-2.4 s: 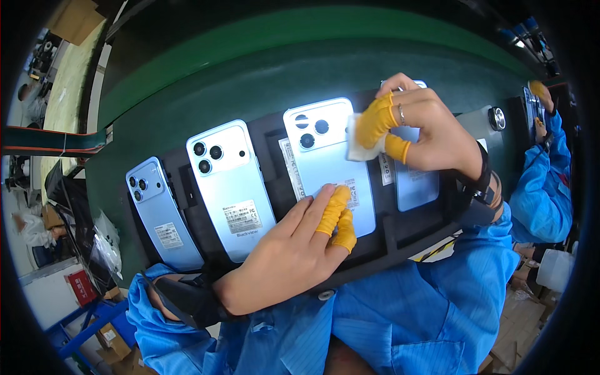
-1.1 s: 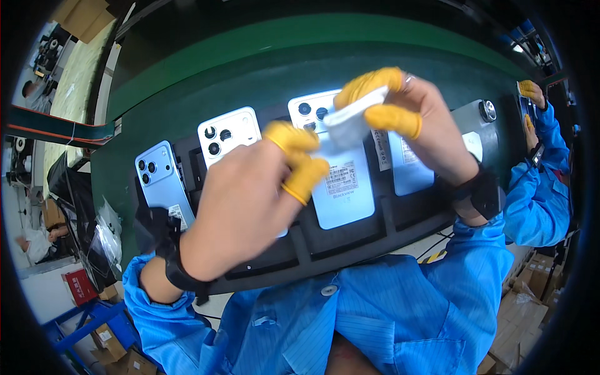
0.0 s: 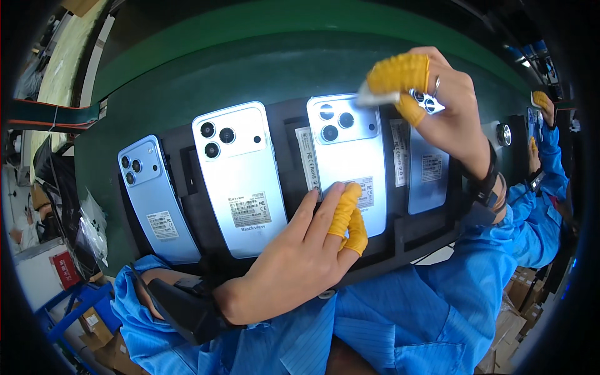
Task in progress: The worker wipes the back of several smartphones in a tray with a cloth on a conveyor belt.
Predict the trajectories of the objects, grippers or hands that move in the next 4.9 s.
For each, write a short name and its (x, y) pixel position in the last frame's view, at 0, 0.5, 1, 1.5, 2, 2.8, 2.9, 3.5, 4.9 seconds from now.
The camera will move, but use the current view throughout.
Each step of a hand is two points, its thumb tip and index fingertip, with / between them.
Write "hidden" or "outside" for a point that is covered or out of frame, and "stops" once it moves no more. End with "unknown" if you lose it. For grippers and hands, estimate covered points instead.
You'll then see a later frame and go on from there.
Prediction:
white wiping cloth: (377, 94) (376, 122) (361, 138) (391, 119) (380, 164) (350, 138) (349, 138) (349, 149) (342, 159)
left hand: (330, 248)/(340, 228) (329, 248)/(341, 228) (328, 242)/(337, 225) (328, 238)/(338, 223) (325, 236)/(338, 222) (302, 140)/(299, 104) (302, 140)/(301, 105) (331, 165)/(326, 100) (303, 151)/(309, 106)
right hand: (397, 104)/(390, 100) (402, 131)/(400, 129) (384, 160)/(386, 157) (403, 123)/(396, 118) (403, 165)/(394, 153) (387, 109)/(352, 85) (386, 109)/(353, 87) (414, 104)/(381, 71) (366, 149)/(361, 111)

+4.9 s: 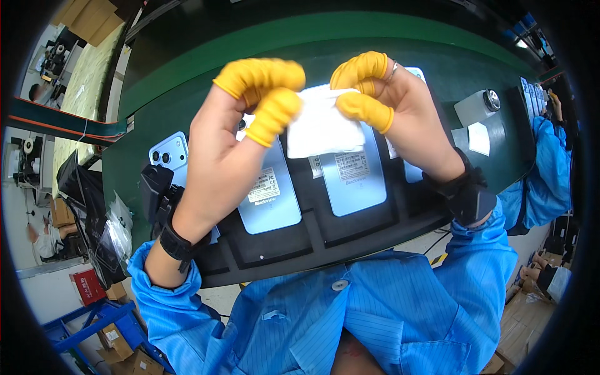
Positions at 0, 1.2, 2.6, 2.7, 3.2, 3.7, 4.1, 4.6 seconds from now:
white wiping cloth: (324, 122) (325, 134) (326, 140) (325, 135) (317, 136) (347, 92) (303, 102) (311, 90)
left hand: (294, 119)/(294, 87) (314, 135)/(301, 104) (304, 136)/(299, 111) (304, 133)/(292, 103) (298, 128)/(285, 83) (342, 237)/(367, 214) (343, 237)/(363, 216) (342, 234)/(358, 213)
right hand: (340, 109)/(333, 85) (332, 129)/(319, 108) (336, 118)/(325, 113) (334, 123)/(324, 114) (327, 136)/(317, 109) (371, 103)/(359, 94) (339, 93)/(329, 82) (343, 105)/(335, 96)

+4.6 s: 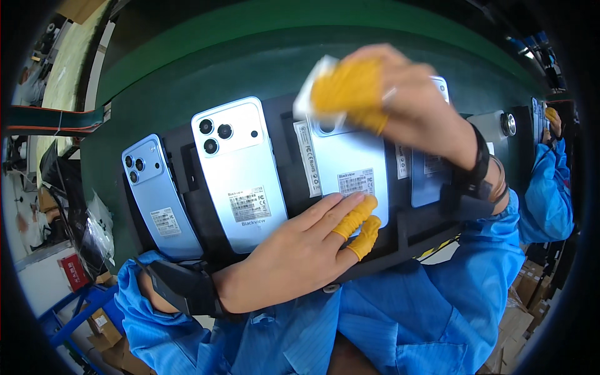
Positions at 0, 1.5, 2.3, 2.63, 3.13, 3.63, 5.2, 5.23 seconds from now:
white wiping cloth: (317, 91) (374, 100) (257, 134) (210, 130) (216, 127) (261, 113) (504, 102) (517, 106)
left hand: (336, 254)/(354, 232) (280, 246)/(278, 228) (314, 249)/(314, 225) (313, 250)/(317, 225) (313, 250)/(318, 224) (309, 250)/(312, 227) (297, 243)/(287, 232) (291, 245)/(283, 234)
right hand: (353, 113)/(347, 102) (389, 84)/(365, 63) (283, 135)/(273, 137) (248, 146)/(247, 139) (258, 140)/(257, 135) (291, 140)/(282, 137) (510, 118)/(510, 94) (518, 113)/(517, 90)

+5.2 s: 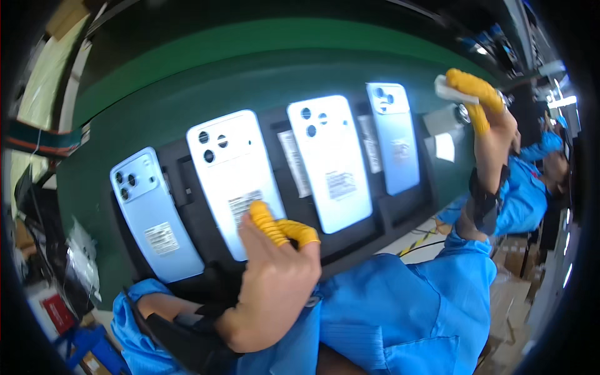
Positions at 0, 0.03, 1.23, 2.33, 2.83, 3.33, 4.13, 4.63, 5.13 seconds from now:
white wiping cloth: (454, 91) (466, 92) (389, 21) (200, 134) (196, 136) (197, 122) (248, 154) (263, 144) (245, 119)
left hand: (289, 247)/(280, 237) (285, 250)/(276, 240) (291, 251)/(296, 240) (301, 248)/(299, 231) (308, 246)/(300, 225) (302, 247)/(296, 227) (306, 245)/(297, 229) (298, 250)/(294, 237) (299, 249)/(293, 245)
right hand: (461, 102)/(459, 82) (468, 97)/(465, 78) (433, 48)/(424, 21) (239, 136)/(227, 128) (238, 151)/(240, 149) (232, 122)/(213, 115) (278, 162)/(271, 163) (293, 158)/(273, 147) (279, 117)/(257, 108)

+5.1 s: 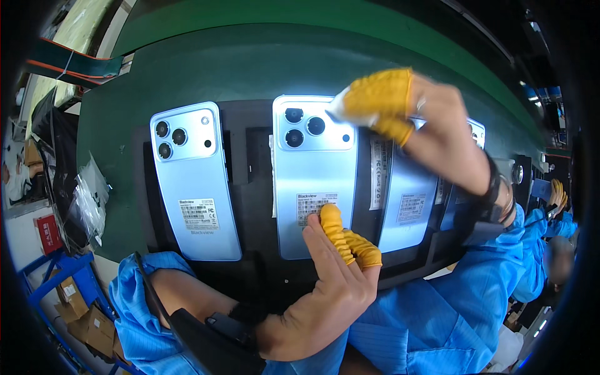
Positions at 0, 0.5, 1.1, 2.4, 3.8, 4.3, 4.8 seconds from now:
white wiping cloth: (347, 107) (351, 111) (361, 74) (311, 130) (173, 98) (224, 131) (188, 156)
left hand: (342, 255)/(341, 252) (347, 257)/(340, 248) (342, 253)/(338, 249) (352, 257)/(355, 238) (254, 251)/(249, 237) (258, 245)/(254, 237) (263, 247)/(261, 237)
right hand: (384, 121)/(367, 102) (382, 133)/(375, 121) (392, 97)/(379, 81) (355, 141)/(345, 138) (196, 92)/(174, 81) (250, 143)/(244, 138) (230, 176)/(232, 173)

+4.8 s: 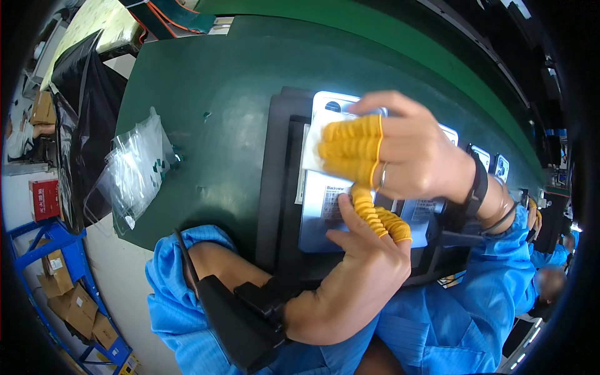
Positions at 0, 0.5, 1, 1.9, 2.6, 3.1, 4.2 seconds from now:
white wiping cloth: (321, 142) (319, 118) (338, 132) (345, 100) (387, 109) (393, 121) (376, 121)
right hand: (367, 169)/(374, 167) (361, 150)/(361, 145) (371, 147)/(373, 142) (373, 119)/(358, 106) (407, 114)/(398, 104) (414, 119)/(406, 121) (398, 135)/(389, 128)

